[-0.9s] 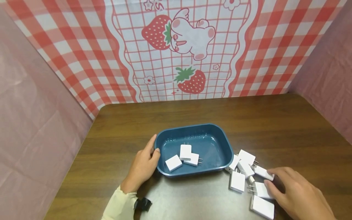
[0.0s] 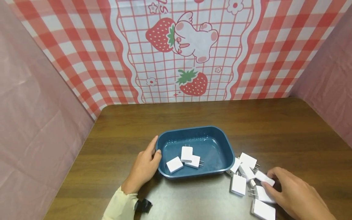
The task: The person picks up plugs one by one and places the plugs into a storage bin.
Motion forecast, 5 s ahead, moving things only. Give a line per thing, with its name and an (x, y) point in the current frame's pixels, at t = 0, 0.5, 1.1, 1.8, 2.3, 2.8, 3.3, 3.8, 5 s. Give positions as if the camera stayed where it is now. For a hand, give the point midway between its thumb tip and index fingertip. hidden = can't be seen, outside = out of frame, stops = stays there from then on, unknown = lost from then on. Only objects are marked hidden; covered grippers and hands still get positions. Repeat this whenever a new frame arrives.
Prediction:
white USB charger plug: (265, 178) (264, 179) (266, 179) (269, 173) (262, 167) (249, 159) (235, 152) (220, 152) (183, 154)
right hand: (267, 181) (266, 181) (268, 181) (271, 175) (265, 168) (253, 161) (237, 156) (223, 155) (186, 156)

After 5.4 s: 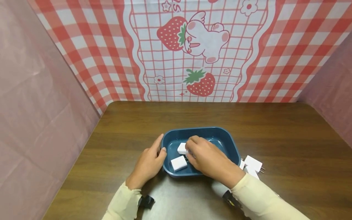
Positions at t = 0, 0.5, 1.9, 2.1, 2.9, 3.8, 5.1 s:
white USB charger plug: (271, 200) (271, 200) (271, 200) (271, 200) (271, 200) (276, 199) (280, 195)
right hand: (189, 152) (194, 152) (232, 155) (242, 159) (256, 174) (265, 193) (275, 190)

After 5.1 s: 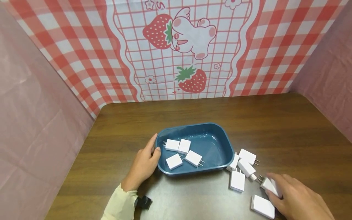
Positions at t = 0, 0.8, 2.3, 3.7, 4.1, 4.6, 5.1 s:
white USB charger plug: (271, 187) (276, 186) (257, 159) (215, 149) (212, 146) (210, 141) (210, 140)
right hand: (269, 182) (272, 179) (255, 159) (217, 148) (214, 145) (212, 139) (212, 139)

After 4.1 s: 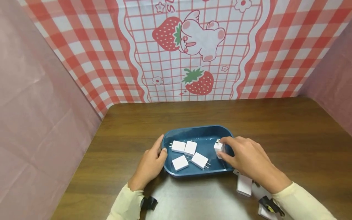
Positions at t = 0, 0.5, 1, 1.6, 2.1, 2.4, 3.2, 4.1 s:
white USB charger plug: (219, 149) (217, 143) (216, 142) (208, 144) stops
right hand: (221, 148) (219, 142) (219, 141) (221, 141) (229, 147) (246, 155) (259, 185) (263, 211)

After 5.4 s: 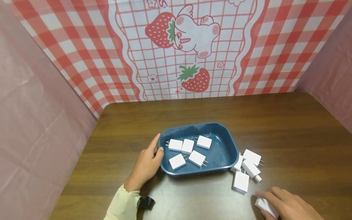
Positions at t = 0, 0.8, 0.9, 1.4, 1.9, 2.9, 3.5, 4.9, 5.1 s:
white USB charger plug: (266, 207) (269, 200) (269, 199) (265, 190) (254, 185) (241, 160) (232, 150) (219, 138) (219, 136)
right hand: (260, 205) (260, 194) (260, 193) (260, 187) (251, 180) (243, 159) (233, 149) (220, 139) (220, 138)

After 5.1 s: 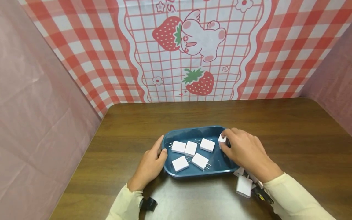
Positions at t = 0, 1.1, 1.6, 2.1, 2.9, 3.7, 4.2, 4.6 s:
white USB charger plug: (255, 173) (255, 173) (255, 173) (255, 173) (255, 173) (256, 172) (263, 178) (264, 177)
right hand: (224, 141) (233, 140) (242, 143) (254, 152) (263, 169) (257, 174) (266, 177) (267, 174)

